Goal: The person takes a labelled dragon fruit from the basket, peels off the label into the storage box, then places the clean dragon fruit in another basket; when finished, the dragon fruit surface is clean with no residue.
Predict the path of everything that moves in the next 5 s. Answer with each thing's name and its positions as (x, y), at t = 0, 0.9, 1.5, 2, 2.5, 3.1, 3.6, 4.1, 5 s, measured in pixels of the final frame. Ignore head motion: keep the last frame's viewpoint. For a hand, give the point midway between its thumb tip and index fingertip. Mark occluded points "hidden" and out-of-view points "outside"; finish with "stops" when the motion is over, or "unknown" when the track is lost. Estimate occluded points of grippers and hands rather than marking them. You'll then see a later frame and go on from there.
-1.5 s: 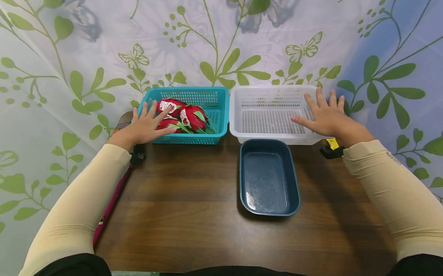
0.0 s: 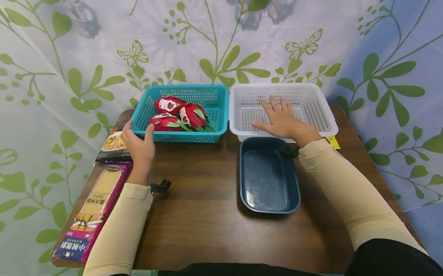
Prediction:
red dragon fruit: (195, 116) (195, 116) (188, 115) (187, 114) (189, 111) (186, 103) (187, 127) (192, 150) (200, 159)
white fruit label sticker: (184, 116) (184, 116) (184, 116) (183, 114) (183, 111) (179, 100) (181, 124) (187, 147) (196, 159)
left hand: (142, 121) (167, 130) (167, 130) (166, 128) (166, 128) (166, 129) (166, 130) (166, 129) (196, 152)
right hand: (262, 111) (204, 118) (192, 117) (191, 115) (193, 111) (191, 103) (194, 124) (200, 146) (207, 155)

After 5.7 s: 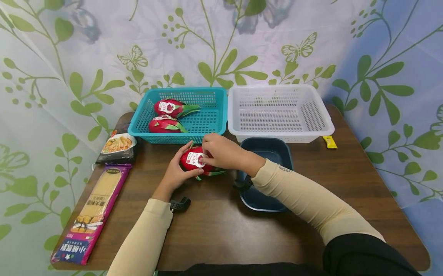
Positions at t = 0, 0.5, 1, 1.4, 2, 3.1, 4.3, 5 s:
red dragon fruit: (196, 160) (191, 158) (203, 159) (203, 159) (203, 158) (202, 159) (211, 126) (240, 101)
white fruit label sticker: (195, 159) (191, 184) (240, 153) (257, 160) (261, 163) stops
left hand: (199, 154) (199, 155) (199, 154) (199, 154) (199, 154) (199, 153) (204, 114) (234, 91)
right hand: (207, 160) (202, 172) (249, 153) (266, 158) (281, 139) (331, 121) (332, 121) (330, 128)

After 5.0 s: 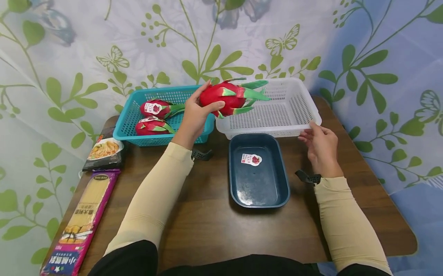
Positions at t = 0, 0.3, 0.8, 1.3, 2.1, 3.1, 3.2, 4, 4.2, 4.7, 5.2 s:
red dragon fruit: (224, 99) (231, 88) (246, 91) (248, 97) (246, 103) (239, 102) stops
left hand: (218, 89) (226, 79) (245, 80) (248, 88) (242, 89) (155, 134) (151, 137) (147, 134) stops
right hand: (316, 121) (311, 122) (311, 121) (309, 122) (309, 122) (307, 122) (307, 122) (310, 124) (316, 120) (242, 105) (175, 121)

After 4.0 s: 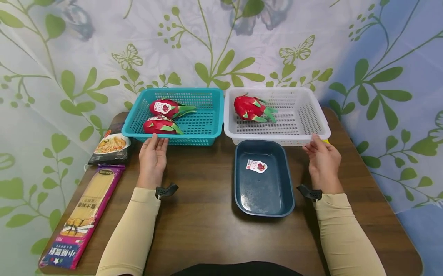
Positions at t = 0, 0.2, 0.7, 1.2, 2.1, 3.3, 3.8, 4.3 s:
red dragon fruit: (160, 126) (160, 126) (160, 126) (160, 126) (155, 123) (150, 107) (165, 133) (190, 159)
white fruit label sticker: (159, 118) (159, 118) (159, 118) (159, 118) (159, 118) (149, 97) (165, 124) (188, 152)
right hand: (321, 135) (327, 131) (254, 112) (185, 122) (163, 122) (156, 105) (173, 128) (195, 156)

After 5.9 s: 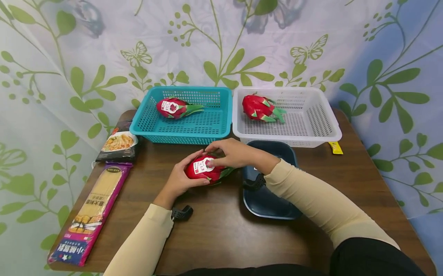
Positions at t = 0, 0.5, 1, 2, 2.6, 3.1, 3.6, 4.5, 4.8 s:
red dragon fruit: (205, 169) (203, 169) (205, 168) (205, 167) (207, 167) (207, 165) (195, 164) (225, 109) (252, 109)
white fruit label sticker: (204, 166) (202, 168) (249, 160) (263, 183) stops
left hand: (207, 165) (207, 164) (207, 163) (206, 161) (207, 163) (207, 162) (195, 160) (225, 106) (254, 106)
right hand: (211, 161) (208, 168) (257, 159) (271, 171) (322, 136) stops

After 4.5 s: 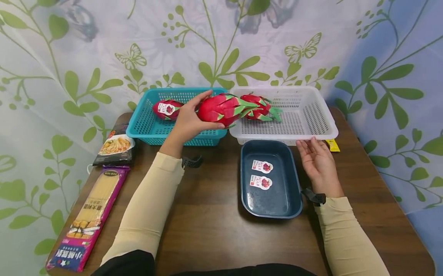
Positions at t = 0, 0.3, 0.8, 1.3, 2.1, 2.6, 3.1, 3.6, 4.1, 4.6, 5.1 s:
red dragon fruit: (221, 110) (248, 109) (264, 118) (262, 125) (258, 125) stops
left hand: (221, 107) (250, 105) (267, 116) (261, 123) (255, 122) (241, 120) (199, 130) (170, 139) (164, 136) stops

